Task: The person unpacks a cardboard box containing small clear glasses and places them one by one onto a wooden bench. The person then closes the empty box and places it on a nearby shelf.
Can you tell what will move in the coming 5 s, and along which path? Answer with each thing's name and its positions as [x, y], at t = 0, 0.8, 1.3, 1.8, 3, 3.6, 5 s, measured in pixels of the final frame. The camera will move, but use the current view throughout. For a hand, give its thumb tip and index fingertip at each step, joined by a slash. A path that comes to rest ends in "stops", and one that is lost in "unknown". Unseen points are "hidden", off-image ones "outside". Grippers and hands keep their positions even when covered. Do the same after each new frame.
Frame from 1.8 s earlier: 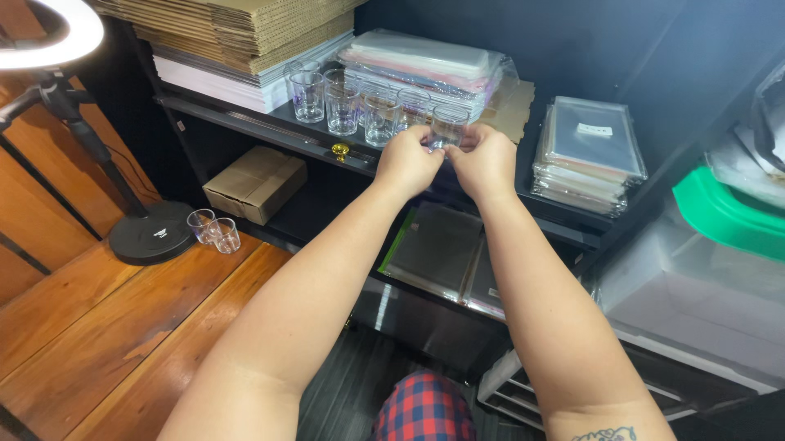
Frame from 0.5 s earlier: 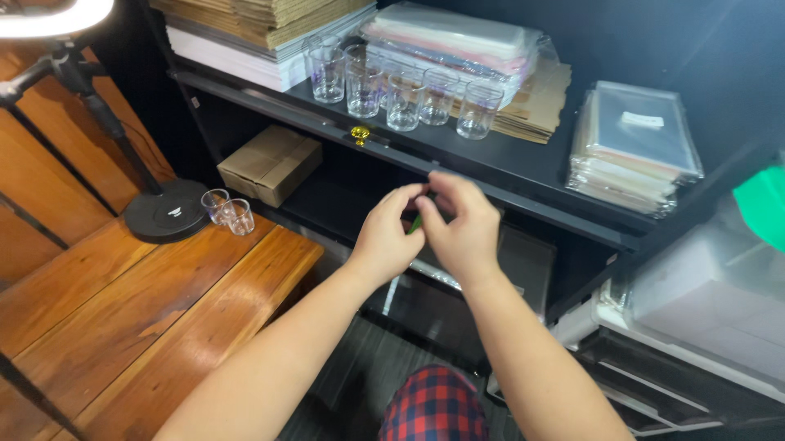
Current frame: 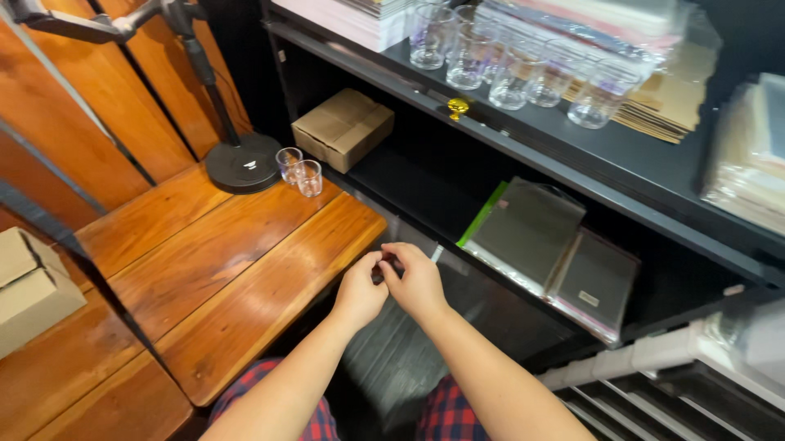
small clear glass: [309, 178] [309, 178] [309, 174] [305, 176] [383, 157] [562, 82] [556, 99]
left hand: [396, 271]/[391, 256] [294, 213]/[290, 207] [304, 194]/[289, 181] [308, 192]/[292, 177] [391, 178]/[368, 154] [561, 119]/[534, 95] [529, 169]/[517, 149]
right hand: [382, 264]/[382, 248] [329, 208]/[336, 193] [310, 193]/[327, 172] [305, 193]/[315, 174] [387, 184]/[400, 158] [554, 125]/[579, 104] [537, 165]/[544, 154]

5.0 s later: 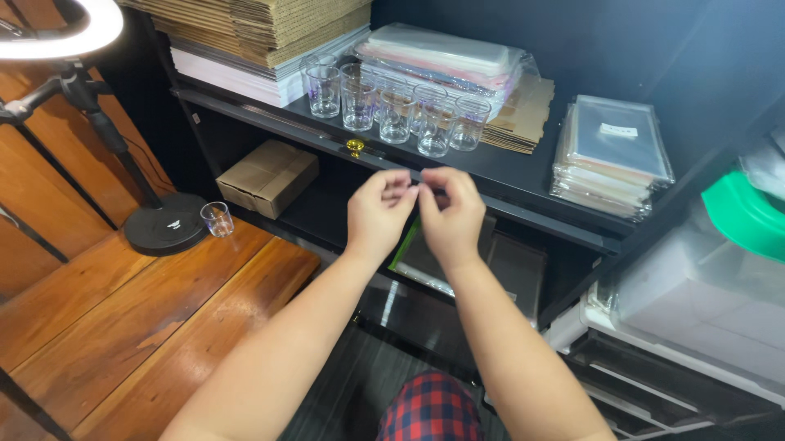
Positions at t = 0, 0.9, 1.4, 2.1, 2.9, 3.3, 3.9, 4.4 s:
small clear glass: [217, 219] [217, 219] [217, 219] [217, 217] [303, 227] [419, 205] [498, 142] [505, 141]
left hand: [417, 189]/[407, 174] [283, 298]/[282, 287] [238, 264]/[237, 256] [218, 225]/[204, 213] [303, 248]/[281, 218] [413, 232]/[399, 199] [475, 171]/[479, 137] [482, 178]/[490, 145]
right hand: [423, 185]/[425, 176] [281, 296]/[274, 287] [235, 261]/[230, 254] [217, 228]/[225, 213] [300, 249]/[315, 220] [412, 229]/[435, 200] [491, 157]/[521, 141] [502, 173]/[507, 152]

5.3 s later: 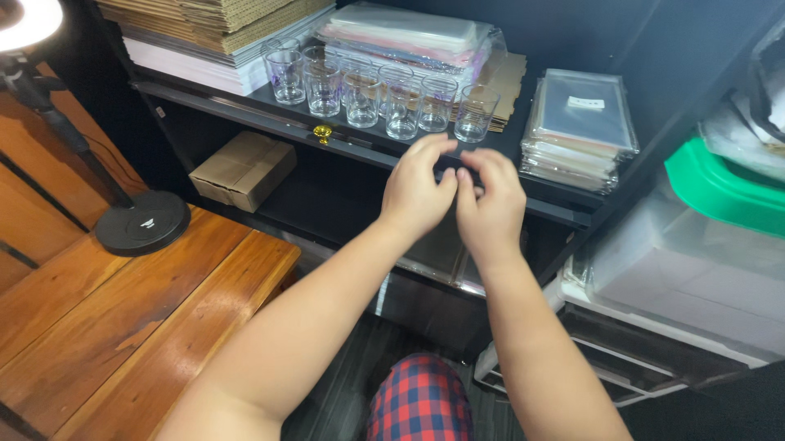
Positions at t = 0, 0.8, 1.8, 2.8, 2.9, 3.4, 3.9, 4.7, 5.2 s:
left hand: [447, 172]/[455, 145] [331, 358]/[333, 354] outside/[285, 440] outside outside outside outside outside outside
right hand: [464, 172]/[461, 156] [334, 352]/[333, 355] [268, 412]/[270, 410] [53, 409]/[60, 404] [18, 398]/[32, 387] outside outside [71, 427]/[88, 405] [89, 429]/[96, 401]

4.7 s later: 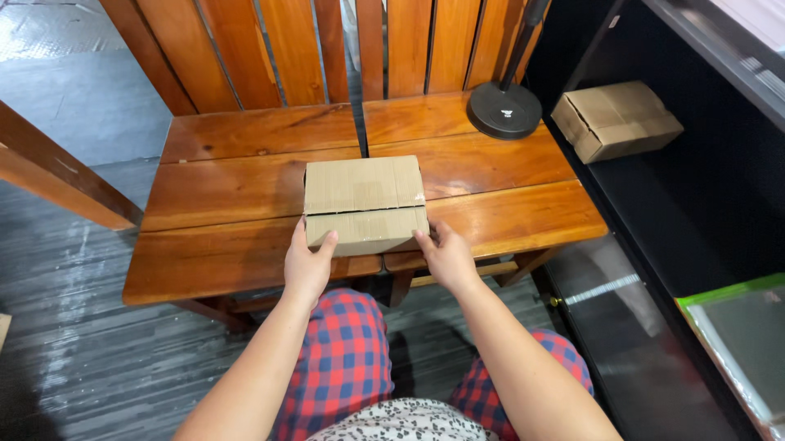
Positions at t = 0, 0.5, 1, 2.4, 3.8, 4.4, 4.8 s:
left hand: [339, 229]/[303, 217] [339, 236]/[303, 221] [326, 219]/[314, 207] [315, 229]/[301, 227] [317, 243]/[313, 233] [306, 258]/[311, 241] [286, 305]/[301, 300]
right hand: [419, 229]/[425, 222] [423, 239]/[431, 225] [421, 236]/[432, 217] [420, 236]/[430, 216] [430, 222]/[427, 215] [439, 236]/[437, 228] [427, 271]/[431, 266]

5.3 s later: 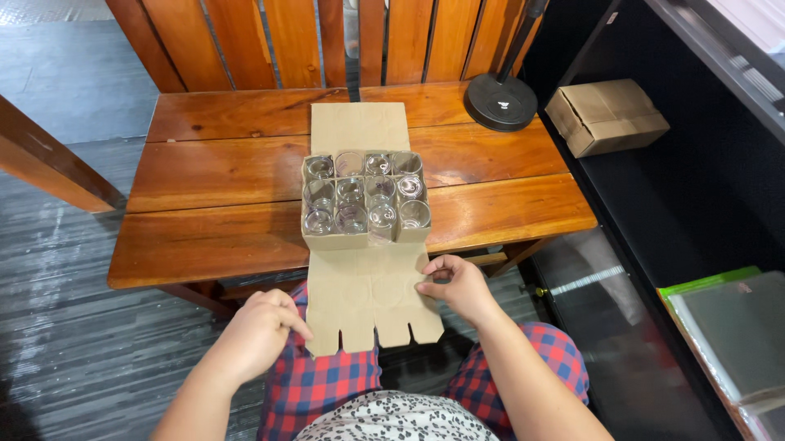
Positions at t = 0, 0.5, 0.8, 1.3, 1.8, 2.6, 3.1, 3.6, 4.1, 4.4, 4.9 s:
small clear glass: [415, 216] [415, 216] [415, 216] [415, 216] [415, 216] [415, 214] [434, 192] [504, 175] [541, 141] [546, 123] [544, 124]
left hand: [274, 323]/[312, 343] [299, 311]/[315, 314] [312, 288]/[319, 269] [397, 220]/[399, 204] [406, 230]/[402, 208] [404, 229]/[400, 204] [427, 200]/[429, 173] [500, 180]/[499, 161] [537, 145]/[531, 139] [534, 135]/[538, 116] [542, 138]/[535, 115]
right hand: [418, 288]/[427, 275] [415, 276]/[425, 271] [431, 253]/[441, 247] [426, 227]/[427, 205] [423, 234]/[427, 205] [424, 232]/[426, 202] [442, 205]/[450, 170] [507, 189]/[525, 158] [543, 146]/[565, 124] [546, 128]/[568, 112] [546, 127]/[566, 112]

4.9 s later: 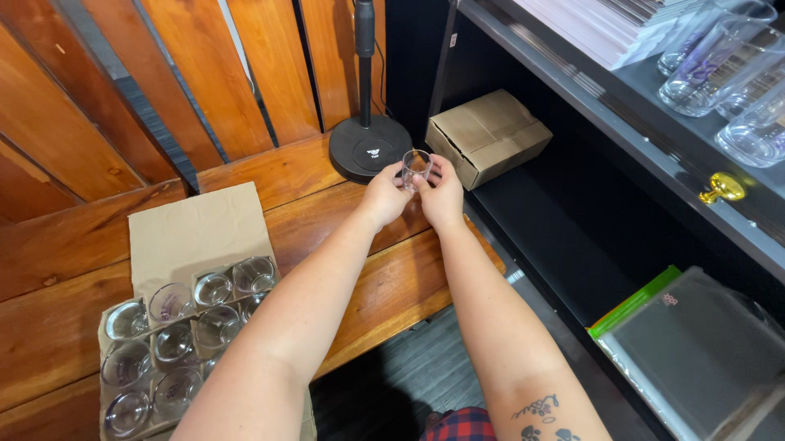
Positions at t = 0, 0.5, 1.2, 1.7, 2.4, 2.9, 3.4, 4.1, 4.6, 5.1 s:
small clear glass: hidden hidden [212, 383] [205, 388] [207, 385] [197, 390] [208, 369] [344, 296] [422, 246] [434, 200]
left hand: [414, 189]/[403, 162] [395, 198]/[380, 174] [198, 381]/[192, 356] [200, 418]/[188, 379] [200, 407]/[192, 371] [182, 408]/[180, 374] [183, 407]/[204, 372] [360, 332]/[334, 272] [432, 276]/[413, 237] [436, 219]/[420, 193]
right hand: [415, 177]/[432, 154] [439, 185]/[460, 167] [278, 349]/[276, 334] [213, 418]/[217, 369] [203, 424]/[209, 371] [190, 426]/[200, 375] [204, 400]/[232, 341] [350, 338]/[375, 290] [419, 271]/[436, 240] [426, 220]/[438, 198]

